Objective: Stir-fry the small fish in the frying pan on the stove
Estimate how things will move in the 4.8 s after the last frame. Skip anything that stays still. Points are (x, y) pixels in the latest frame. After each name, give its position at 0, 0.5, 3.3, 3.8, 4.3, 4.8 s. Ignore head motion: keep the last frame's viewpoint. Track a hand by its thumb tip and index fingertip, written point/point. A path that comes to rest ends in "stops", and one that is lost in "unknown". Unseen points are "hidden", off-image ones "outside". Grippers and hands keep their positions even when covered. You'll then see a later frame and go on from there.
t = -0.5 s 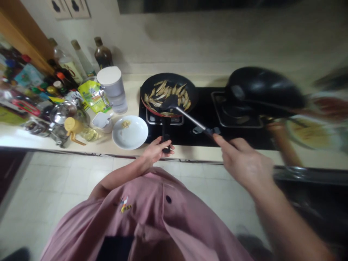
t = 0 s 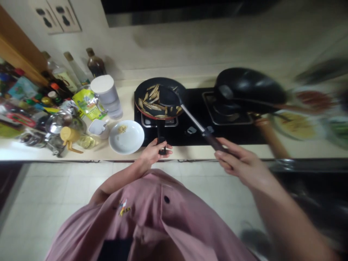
black spatula with metal shaft: (193, 119) (194, 120) hidden (171, 108) (176, 105) (176, 97)
right hand: (214, 152)/(218, 138) (213, 145)/(214, 132) unknown

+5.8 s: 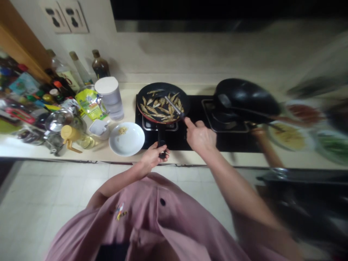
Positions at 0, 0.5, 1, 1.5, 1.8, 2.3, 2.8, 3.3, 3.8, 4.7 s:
black spatula with metal shaft: (176, 108) (173, 107) (188, 112) (189, 117) (191, 118) (185, 108) (180, 110) (190, 116) (193, 123) (193, 119)
left hand: (168, 145)/(164, 146) (168, 145)/(164, 146) (166, 144)/(164, 147) (165, 146)/(161, 148) (157, 148)/(154, 150) (158, 150)/(155, 152) (152, 149)/(151, 151) (153, 147)/(152, 150) (162, 147)/(159, 149) (161, 147)/(159, 149)
right hand: (188, 129)/(186, 118) (187, 128)/(184, 117) (202, 134)/(200, 123) (204, 142)/(203, 129) (210, 144)/(206, 132) (198, 130)/(197, 119) (189, 131)/(190, 120) (195, 142)/(198, 132) (200, 153)/(204, 143) (200, 145)/(204, 136)

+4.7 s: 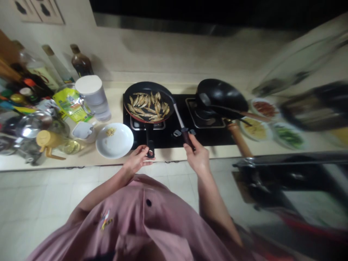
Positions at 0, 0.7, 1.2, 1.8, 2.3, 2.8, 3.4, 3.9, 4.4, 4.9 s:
black spatula with metal shaft: (179, 118) (184, 121) (178, 121) (182, 119) (183, 119) (180, 119) (183, 119) (171, 119) (168, 116) (166, 116)
left hand: (150, 147)/(148, 149) (157, 147)/(154, 147) stops
right hand: (186, 143)/(189, 134) (193, 149)/(195, 138) (187, 146)/(189, 136) (187, 141)/(191, 133) (192, 140)/(194, 132) (188, 141)/(191, 133) (190, 141)/(193, 134) (182, 142)/(184, 133) (179, 137)/(180, 131) (176, 135)/(177, 129)

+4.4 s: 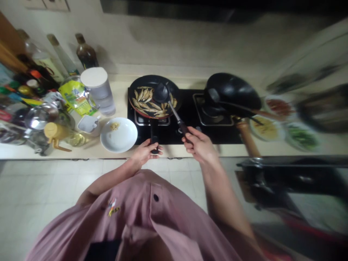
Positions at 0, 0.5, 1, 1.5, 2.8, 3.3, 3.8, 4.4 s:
black spatula with metal shaft: (173, 111) (171, 111) (166, 108) (168, 103) (175, 108) (173, 107) (170, 104) (167, 102)
right hand: (184, 133)/(185, 127) (181, 131)/(182, 125) (175, 127)/(177, 122) (175, 124)/(177, 117) (186, 136)/(186, 124) (182, 126)/(183, 120) (182, 122)/(183, 117) (177, 122)/(177, 116)

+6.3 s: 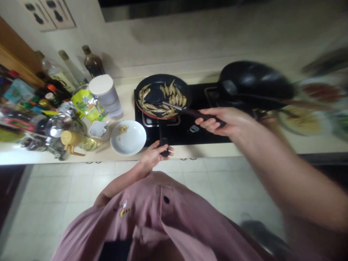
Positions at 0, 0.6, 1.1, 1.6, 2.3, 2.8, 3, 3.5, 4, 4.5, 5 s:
black spatula with metal shaft: (179, 109) (173, 103) (173, 92) (187, 101) (172, 95) (179, 95) (174, 96) (179, 93) (185, 93) (181, 95) (181, 94)
right hand: (200, 114)/(199, 113) (192, 108)/(189, 108) (193, 114)/(189, 105) (206, 120)/(200, 109) (192, 113)/(186, 104) (201, 113)/(195, 103) (195, 114)/(190, 103) (200, 107)/(192, 98) (210, 110)/(204, 99) (205, 112)/(199, 101) (205, 111)/(198, 101)

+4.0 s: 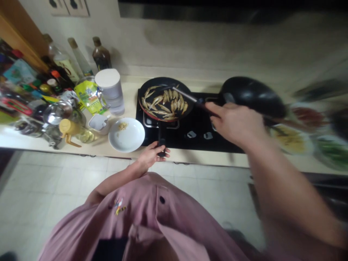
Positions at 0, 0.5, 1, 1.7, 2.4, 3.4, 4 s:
black spatula with metal shaft: (189, 97) (185, 99) (185, 97) (181, 98) (185, 96) (184, 97) (189, 101)
right hand: (211, 116)/(207, 105) (206, 117)/(201, 107) (206, 116)/(200, 107) (204, 114)/(198, 105) (205, 111)/(200, 102) (199, 114)/(197, 104) (203, 122)/(202, 111)

